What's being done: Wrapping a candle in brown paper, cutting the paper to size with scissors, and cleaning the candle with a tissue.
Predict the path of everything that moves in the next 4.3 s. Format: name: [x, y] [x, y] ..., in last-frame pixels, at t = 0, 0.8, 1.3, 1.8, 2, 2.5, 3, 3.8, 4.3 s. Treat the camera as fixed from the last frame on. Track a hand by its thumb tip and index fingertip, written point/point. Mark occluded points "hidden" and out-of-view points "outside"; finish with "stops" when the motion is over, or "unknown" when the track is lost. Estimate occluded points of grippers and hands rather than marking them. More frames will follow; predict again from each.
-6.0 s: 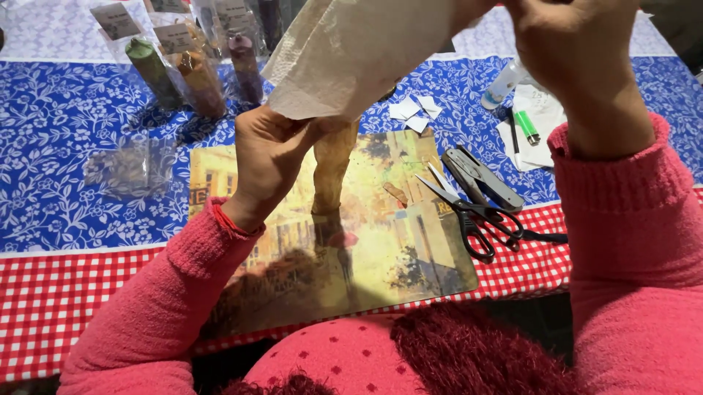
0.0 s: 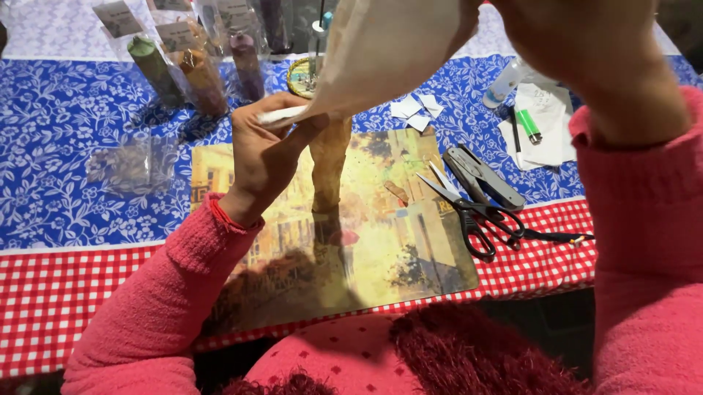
white paper tissue: [384, 49] [421, 107] [384, 154] [421, 142] stops
small brown pouch: [328, 162] [328, 164] [324, 167] [337, 176] [331, 181] [339, 183] [356, 199] [352, 209] [350, 206]
left hand: [322, 120]/[325, 106] [324, 127]/[323, 109] [328, 127]/[325, 113] [325, 140]/[322, 124] [329, 141]/[336, 123] [347, 140]/[352, 127] [347, 131]/[348, 128] [332, 140]/[316, 143] [334, 165]/[341, 175]
right hand: outside/[541, 16] [448, 118]/[448, 108] [389, 149]/[402, 116] [348, 144]/[344, 138] [347, 135]/[354, 124] [363, 142]/[332, 155] [348, 161]/[342, 180] [348, 184]/[339, 191] [345, 166]/[328, 183]

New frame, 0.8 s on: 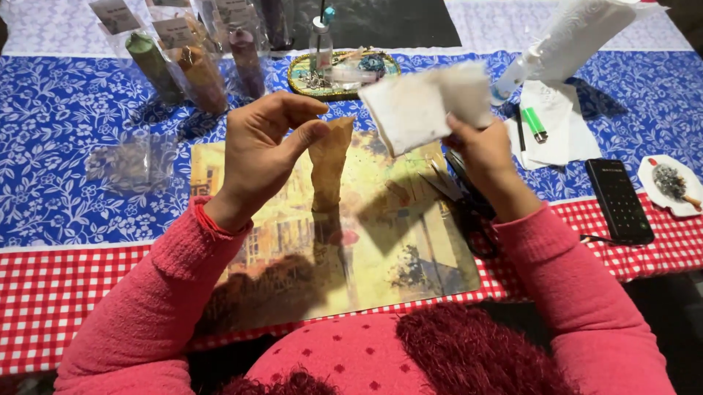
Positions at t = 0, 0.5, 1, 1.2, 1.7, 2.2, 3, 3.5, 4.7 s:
white paper tissue: [423, 106] [383, 156] [422, 143] stops
small brown pouch: [327, 165] [323, 169] [336, 177] [330, 182] [339, 184] [356, 200] [353, 210] [351, 207] [344, 193]
left hand: [323, 128]/[322, 110] [327, 127]/[324, 114] [324, 141]/[321, 125] [328, 142]/[335, 123] [347, 141]/[352, 128] [346, 132]/[348, 128] [332, 141]/[316, 144] [334, 165]/[341, 176] [327, 164]/[346, 149]
right hand: [451, 117]/[451, 107] [390, 149]/[402, 116] [348, 144]/[343, 138] [347, 136]/[353, 124] [363, 143]/[332, 155] [348, 162]/[343, 181] [349, 184]/[340, 191] [345, 166]/[329, 183] [361, 144]/[355, 139]

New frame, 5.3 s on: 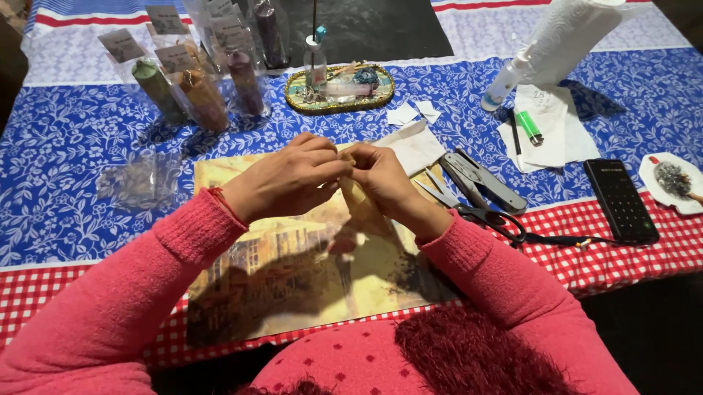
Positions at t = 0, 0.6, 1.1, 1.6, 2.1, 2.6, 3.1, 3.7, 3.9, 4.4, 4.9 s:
small brown pouch: [358, 202] [345, 213] [342, 209] [343, 216] [343, 209] [344, 199] [344, 202] [337, 199] [344, 202] stops
left hand: [333, 186]/[347, 176] [336, 178]/[329, 184] [333, 177]/[317, 188] [332, 177]/[327, 188] [334, 180]/[321, 188] [329, 177]/[339, 184] [334, 177]/[338, 181] [334, 187]/[336, 181] [336, 185]/[339, 177] [343, 191]/[339, 177] [343, 187]/[333, 181]
right hand: [340, 165]/[337, 161] [347, 179]/[346, 161] [341, 177]/[350, 152] [341, 180]/[344, 175] [344, 191]/[343, 185] [343, 195]/[333, 188] [347, 185]/[346, 180] [342, 187]/[342, 167] [344, 186]/[341, 177] [346, 180]/[345, 171] [345, 177]/[348, 169]

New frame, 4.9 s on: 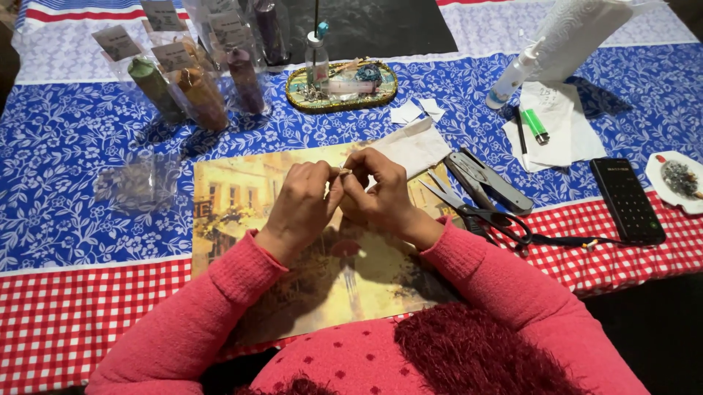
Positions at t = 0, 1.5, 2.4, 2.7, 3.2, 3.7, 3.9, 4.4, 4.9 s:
small brown pouch: [349, 203] [344, 202] [353, 200] [351, 203] [354, 179] [362, 162] stops
left hand: [344, 184]/[333, 178] [329, 180]/[331, 178] [334, 180]/[324, 180] [325, 174]/[316, 174] [328, 166]/[321, 142] [301, 143]/[334, 148] [316, 160]/[378, 160] [350, 195]/[342, 146] [351, 172]/[349, 128]
right hand: [345, 174]/[349, 165] [341, 184]/[345, 183] [340, 184]/[347, 171] [334, 186]/[333, 171] [349, 155]/[349, 152] [373, 133]/[408, 96] [330, 184]/[338, 134] [313, 227]/[291, 170] [371, 190]/[323, 139]

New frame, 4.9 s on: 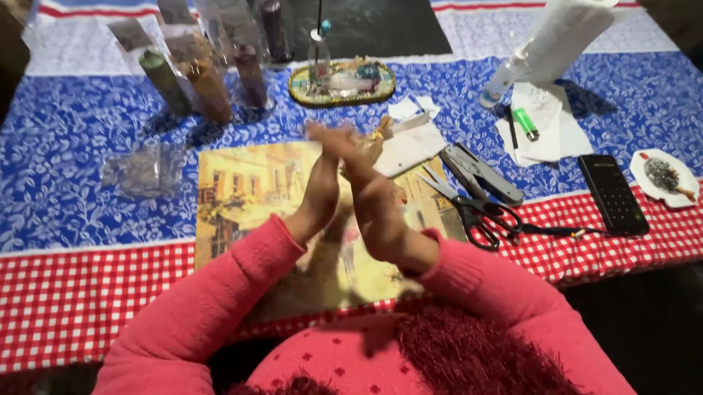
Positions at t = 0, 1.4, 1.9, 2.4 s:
left hand: [351, 163]/[350, 122] [159, 221]/[65, 156] [342, 320]/[322, 293] [337, 295]/[321, 276]

